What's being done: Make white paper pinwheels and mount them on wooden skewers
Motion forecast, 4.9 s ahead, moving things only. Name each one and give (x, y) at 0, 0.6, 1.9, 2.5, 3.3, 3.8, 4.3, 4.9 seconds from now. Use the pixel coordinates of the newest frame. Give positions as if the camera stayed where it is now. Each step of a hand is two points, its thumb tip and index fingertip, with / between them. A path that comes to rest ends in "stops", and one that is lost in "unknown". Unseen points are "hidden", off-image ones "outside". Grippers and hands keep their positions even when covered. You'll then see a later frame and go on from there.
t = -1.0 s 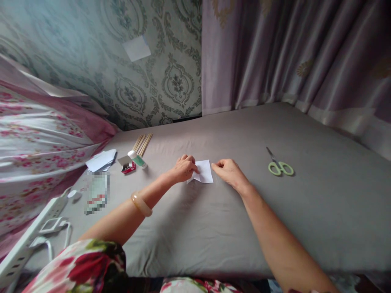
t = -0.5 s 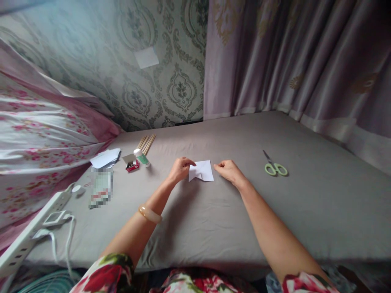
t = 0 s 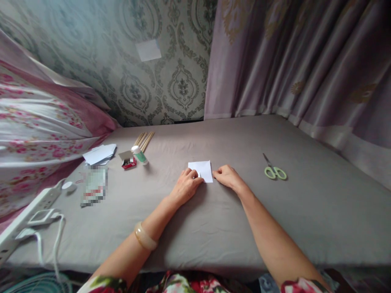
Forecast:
left hand: (202, 182)/(205, 182) (188, 176)/(193, 178) (195, 183)/(194, 184) (194, 183)/(196, 182) stops
right hand: (214, 173)/(215, 180) (205, 182)/(202, 177) (202, 182)/(200, 185) (201, 177)/(200, 176) stops

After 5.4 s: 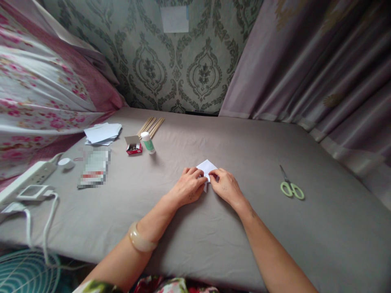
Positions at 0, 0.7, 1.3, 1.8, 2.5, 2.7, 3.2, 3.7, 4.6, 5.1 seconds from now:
white paper pinwheel: (206, 171) (206, 171) (206, 171) (206, 170) (202, 174) (201, 174) (203, 174) (207, 174) (210, 173) (217, 175)
left hand: (204, 185)/(208, 182) (204, 185)/(208, 182) (204, 184)/(208, 181) (204, 184)/(208, 181) (189, 167)/(193, 167) (188, 167)/(192, 167) (189, 169)/(193, 170) (194, 173)/(195, 176) (195, 169)/(197, 170) (207, 163)/(209, 165)
right hand: (212, 176)/(208, 176) (210, 176)/(207, 176) (210, 177)/(206, 176) (210, 177)/(205, 175) (214, 176)/(206, 179) (213, 178)/(207, 181) (215, 176)/(205, 177) (229, 168)/(221, 164) (221, 182)/(219, 183) (222, 191)/(221, 186)

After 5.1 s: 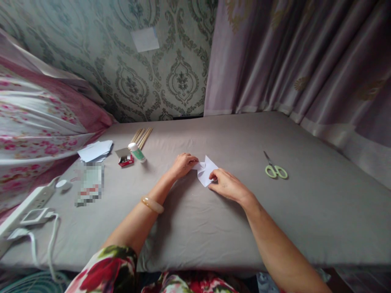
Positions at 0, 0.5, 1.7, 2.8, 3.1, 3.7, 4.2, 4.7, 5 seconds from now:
left hand: (195, 162)/(199, 163) (202, 180)/(205, 180) (207, 185)/(205, 186) (203, 184)/(206, 178) (204, 184)/(207, 183) (204, 184)/(204, 187) (205, 183)/(204, 187) (203, 187)/(200, 189) (204, 189)/(202, 187)
right hand: (211, 185)/(210, 180) (209, 184)/(209, 182) (211, 184)/(209, 183) (210, 178)/(208, 180) (212, 180)/(208, 182) (208, 183)/(207, 186) (207, 185)/(206, 188) (209, 181)/(208, 185) (210, 180)/(209, 183)

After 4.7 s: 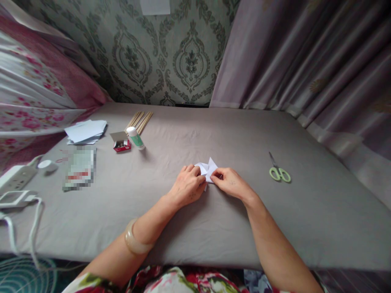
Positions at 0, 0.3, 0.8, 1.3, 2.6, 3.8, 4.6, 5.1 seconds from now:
left hand: (206, 183)/(202, 185) (206, 185)/(203, 182) (206, 184)/(208, 180) (206, 184)/(208, 181) (206, 184)/(208, 181) (208, 182)/(205, 184) (192, 163)/(194, 169) (194, 166)/(194, 172)
right hand: (212, 177)/(210, 181) (212, 176)/(210, 179) (212, 176)/(210, 178) (212, 175)/(210, 177) (213, 174)/(209, 174) (213, 177)/(209, 180) (210, 174)/(210, 179) (221, 168)/(212, 165)

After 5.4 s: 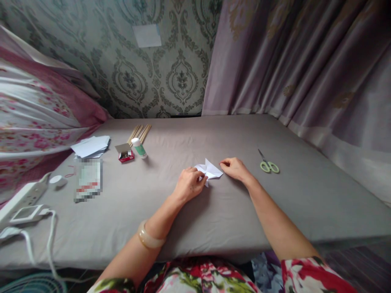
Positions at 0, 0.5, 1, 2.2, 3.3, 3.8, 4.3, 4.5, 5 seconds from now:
green and white glue stick: (139, 148) (139, 148) (139, 148) (193, 156) (213, 164) (204, 166) stops
left hand: (206, 177)/(204, 181) (195, 175)/(196, 172) (189, 171)/(194, 168) (201, 161)/(195, 160) (190, 169)/(191, 170) stops
right hand: (222, 165)/(218, 164) (217, 172)/(216, 176) (214, 174)/(213, 179) (208, 171)/(206, 162) (215, 165)/(216, 158) (206, 167)/(201, 159) (204, 167)/(199, 160) (203, 166)/(199, 162) (204, 165)/(198, 159)

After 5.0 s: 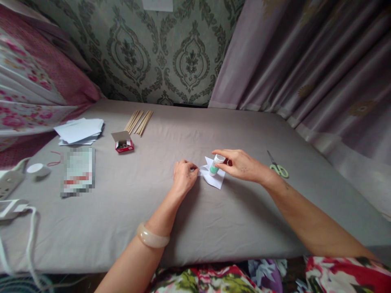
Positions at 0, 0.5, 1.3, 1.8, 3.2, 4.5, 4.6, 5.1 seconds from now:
green and white glue stick: (216, 165) (218, 165) (231, 167) (226, 154) (140, 139) (145, 139) stops
left hand: (197, 169)/(198, 169) (196, 169)/(198, 169) (196, 168)/(197, 169) (202, 158)/(202, 154) (146, 142)/(141, 142) (185, 155)/(184, 157) (197, 161)/(197, 160) (205, 176)/(206, 177)
right hand: (217, 165)/(210, 157) (218, 164)/(213, 158) (237, 166)/(236, 159) (233, 159)/(234, 158) (225, 160)/(222, 162) (208, 178)/(206, 182) (210, 178)/(206, 182) (216, 180)/(214, 183)

